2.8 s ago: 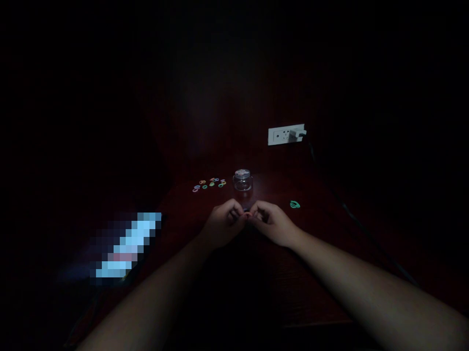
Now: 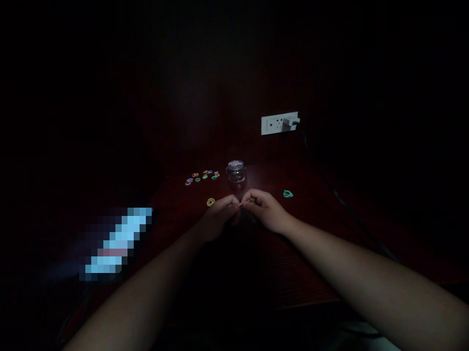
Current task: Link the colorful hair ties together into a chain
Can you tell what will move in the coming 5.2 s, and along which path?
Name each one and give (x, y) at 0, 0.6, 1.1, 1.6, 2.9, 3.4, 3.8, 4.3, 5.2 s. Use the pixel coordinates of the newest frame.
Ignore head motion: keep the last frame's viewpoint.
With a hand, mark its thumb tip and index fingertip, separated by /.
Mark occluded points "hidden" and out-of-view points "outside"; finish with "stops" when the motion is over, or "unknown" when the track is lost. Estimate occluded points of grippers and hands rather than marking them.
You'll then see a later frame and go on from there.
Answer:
pinkish-orange hair ties: (240, 205) (238, 218) (235, 216) (240, 210) (241, 201) (240, 204) stops
left hand: (239, 204)/(238, 216) (233, 214)/(227, 225) (227, 216)/(226, 224) (238, 212)/(238, 218) (240, 207)/(240, 203) (239, 206)/(237, 204) (238, 205)/(238, 204) (238, 204)/(238, 204) (241, 212)/(239, 212)
right hand: (242, 204)/(244, 207) (245, 220)/(248, 223) (243, 221)/(249, 221) (244, 209)/(246, 214) (243, 203)/(243, 206) (240, 207)/(244, 209) (239, 209)/(245, 212) stops

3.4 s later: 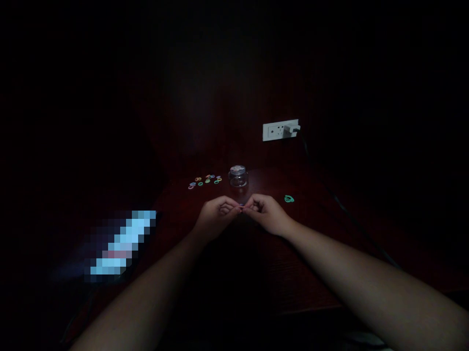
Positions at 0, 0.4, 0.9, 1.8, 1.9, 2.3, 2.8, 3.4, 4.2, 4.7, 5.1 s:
left hand: (241, 210)/(239, 209) (240, 209)/(240, 208) (240, 208)/(240, 208) (243, 216)/(241, 216) (242, 214)/(240, 214) (244, 217)/(241, 217) (247, 227)/(243, 214) (243, 217)/(240, 212) (241, 209)/(242, 207) stops

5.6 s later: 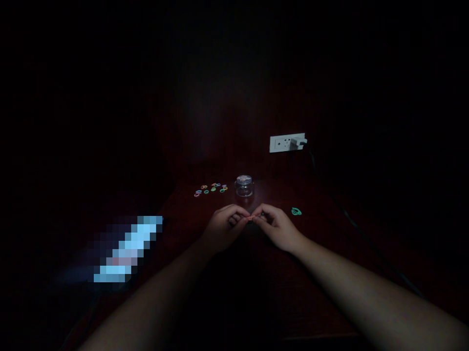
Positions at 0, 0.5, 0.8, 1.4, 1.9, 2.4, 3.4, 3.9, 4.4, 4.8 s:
left hand: (248, 219)/(250, 218) (249, 220)/(250, 220) (249, 220)/(249, 221) (249, 221)/(249, 221) (248, 222)/(249, 221) (247, 219)/(248, 221) (246, 218)/(244, 228) (249, 221)/(247, 222) stops

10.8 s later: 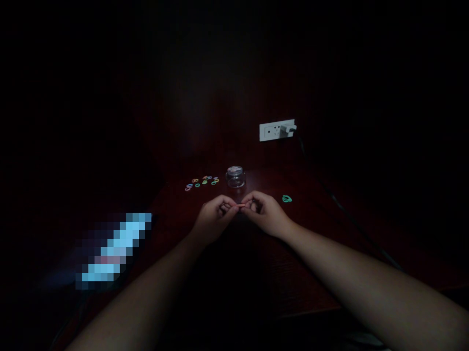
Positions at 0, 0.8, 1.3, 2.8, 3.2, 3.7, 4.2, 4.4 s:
right hand: (241, 209)/(242, 206) (241, 209)/(244, 212) (239, 213)/(244, 216) (241, 211)/(244, 222) (240, 218)/(244, 223) (240, 214)/(249, 224) stops

